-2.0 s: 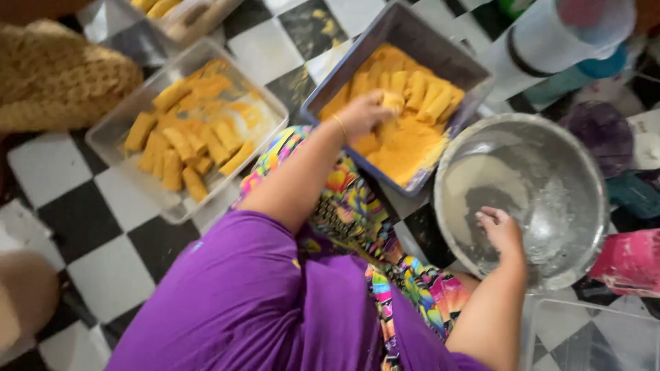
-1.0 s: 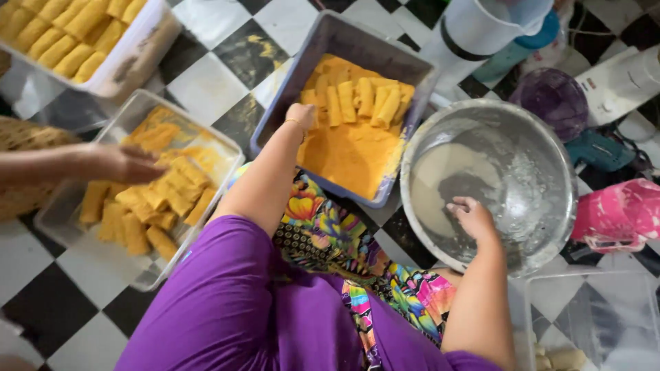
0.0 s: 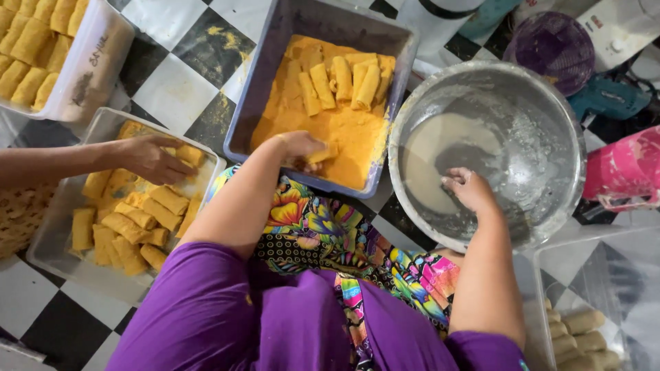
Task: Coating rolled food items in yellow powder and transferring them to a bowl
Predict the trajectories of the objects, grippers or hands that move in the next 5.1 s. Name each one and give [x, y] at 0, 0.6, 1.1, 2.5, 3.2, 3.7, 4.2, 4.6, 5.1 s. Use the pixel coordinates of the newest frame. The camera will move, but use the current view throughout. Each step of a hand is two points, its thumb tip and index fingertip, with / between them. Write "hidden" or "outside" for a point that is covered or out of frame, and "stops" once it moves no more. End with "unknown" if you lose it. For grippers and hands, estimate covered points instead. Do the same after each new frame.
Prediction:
yellow crumb-coated roll: [322, 155] [331, 152] [340, 132] hidden hidden hidden hidden hidden hidden
bunch of yellow crumb-coated rolls: [316, 90] [316, 90] [316, 90] [321, 100] [324, 113] [315, 115] [178, 113] hidden hidden
left hand: [322, 142]/[319, 149] [339, 132]/[343, 117] [342, 147]/[338, 137] [325, 111]/[322, 93] [331, 127]/[326, 100] [329, 124]/[328, 96] [188, 121]/[160, 109] [191, 121]/[169, 111] [346, 62]/[339, 58]

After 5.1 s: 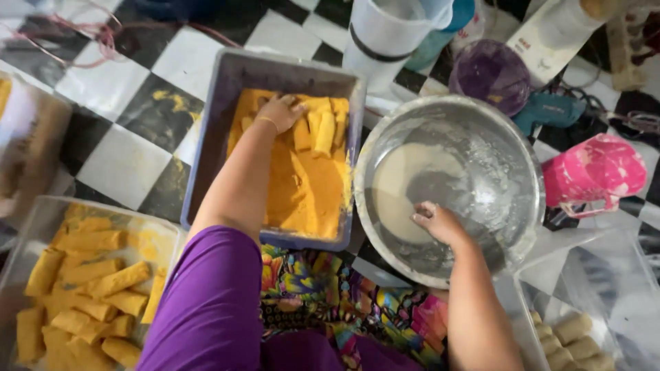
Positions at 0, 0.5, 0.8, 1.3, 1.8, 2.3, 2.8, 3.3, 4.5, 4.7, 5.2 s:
bunch of yellow crumb-coated rolls: hidden hidden [267, 188] [280, 186] [256, 199] [86, 253] [110, 270] [110, 270] hidden hidden hidden
yellow crumb-coated rolls: hidden [298, 175] [298, 175] [298, 175] [298, 175] [298, 175] [298, 175] [298, 172] [91, 263] [116, 255] [116, 255]
bunch of yellow crumb-coated rolls: hidden hidden [324, 139] [324, 139] [324, 139] [324, 139] [324, 139] [324, 139] [324, 139] [324, 139] [331, 123]
left hand: [302, 108]/[294, 103] [263, 144]/[257, 145] [269, 168]/[255, 164] [293, 184]/[278, 165] [263, 164]/[253, 151] [118, 207]/[63, 231] [308, 193]/[295, 184] [293, 162]/[278, 150] [139, 224]/[88, 223] [244, 152]/[218, 139] [340, 143]/[327, 121]

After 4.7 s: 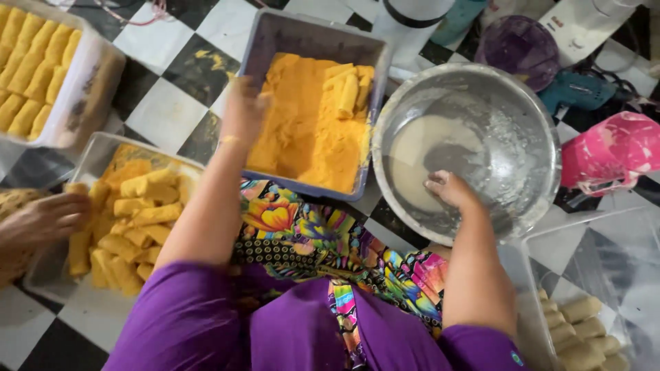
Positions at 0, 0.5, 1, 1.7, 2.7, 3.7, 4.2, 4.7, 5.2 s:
bunch of yellow crumb-coated rolls: [345, 93] [353, 79] [146, 137] [162, 191] [162, 191] [162, 191] hidden hidden hidden
bunch of yellow crumb-coated rolls: hidden hidden [339, 80] [349, 78] [305, 159] [330, 157] [192, 117] [162, 183] [162, 183]
left hand: [269, 98]/[246, 85] [360, 102]/[349, 80] [169, 131]/[139, 127] [359, 81]/[353, 70] [310, 142]/[302, 146] [340, 168]/[337, 138] [178, 120]/[156, 109] [231, 127]/[223, 117] [336, 140]/[342, 126]

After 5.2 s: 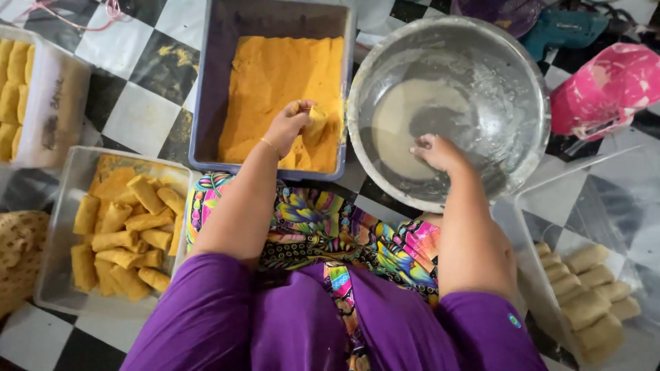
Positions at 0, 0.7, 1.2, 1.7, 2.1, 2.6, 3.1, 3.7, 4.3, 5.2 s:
bunch of pale uncoated rolls: [588, 283] [588, 283] [591, 258] [624, 299] [615, 296] [601, 264] [603, 269] [597, 267] [612, 262] [640, 223]
left hand: [310, 123]/[314, 108] [188, 142]/[177, 121] [410, 236]/[426, 215] [452, 189]/[441, 176] [382, 274]/[392, 241] [368, 278]/[385, 258] [387, 288]/[381, 274] [360, 210]/[357, 189] [326, 139]/[329, 132] [328, 146]/[325, 132]
right hand: [413, 153]/[418, 145] [568, 193]/[579, 182] [572, 259]/[583, 275] [598, 308]/[638, 316] [577, 302]/[593, 308] [592, 283]/[601, 279] [579, 270]/[598, 279] [563, 270]/[574, 285] [574, 271]/[584, 285] [638, 218]/outside

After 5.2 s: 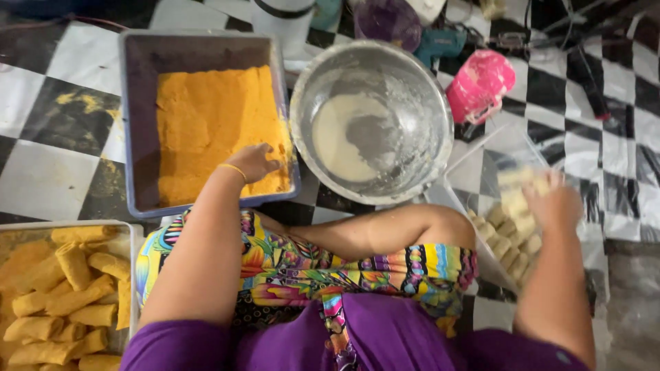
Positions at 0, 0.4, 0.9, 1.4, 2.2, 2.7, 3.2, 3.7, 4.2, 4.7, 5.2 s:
bunch of pale uncoated rolls: [526, 189] [399, 168] [382, 142] stops
bunch of pale uncoated rolls: hidden hidden [509, 214] [508, 232] [524, 201] [397, 121] [356, 103] stops
bunch of pale uncoated rolls: hidden hidden hidden hidden hidden [511, 184] [511, 184] [511, 182] [527, 151] [391, 112] [391, 112]
single rolled pastry: hidden hidden [360, 147] [360, 147] [360, 147] [360, 147] [360, 147] [360, 147] [360, 147] [330, 146] [326, 159]
left hand: [276, 164]/[268, 151] [274, 168]/[275, 160] [277, 156]/[270, 148] [266, 163]/[258, 156] [281, 163]/[273, 156] [285, 162]/[275, 155] [287, 164]/[277, 157] [269, 162]/[260, 160] [232, 137]/[223, 124] [247, 145]/[237, 133] [251, 144]/[241, 135]
right hand: [524, 185]/[541, 179] [394, 166]/[396, 149] [522, 191]/[536, 197] [503, 221]/[522, 236] [547, 195]/[555, 195] [416, 115]/[421, 103] [529, 154]/[532, 156] [496, 197]/[502, 197] [511, 155]/[529, 150] [339, 157]/[343, 150] [321, 169]/[319, 161]

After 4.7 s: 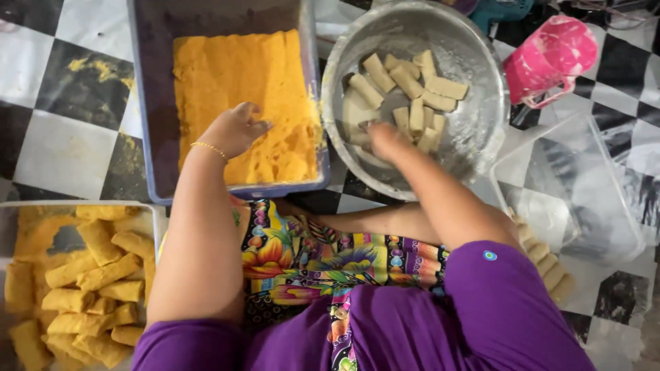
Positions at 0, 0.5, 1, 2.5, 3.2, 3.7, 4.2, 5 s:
single rolled pastry: [360, 137] [353, 154] [354, 139] [272, 147] [271, 158] [241, 68] stops
single rolled pastry: [365, 91] [365, 91] [365, 91] [344, 105] [356, 104] [327, 113] [272, 128] [285, 131]
left hand: [268, 132]/[257, 115] [272, 129]/[262, 117] [278, 146]/[277, 143] [263, 115]/[257, 119] [287, 160]/[280, 148] [260, 147]/[261, 148] [281, 147]/[265, 131] [278, 149]/[280, 144]
right hand: [369, 143]/[375, 135] [348, 158]/[347, 146] [351, 118]/[342, 124] [338, 119]/[349, 102] [346, 82]/[348, 84] [322, 134]/[319, 100] [361, 102]/[374, 80] [347, 122]/[351, 103]

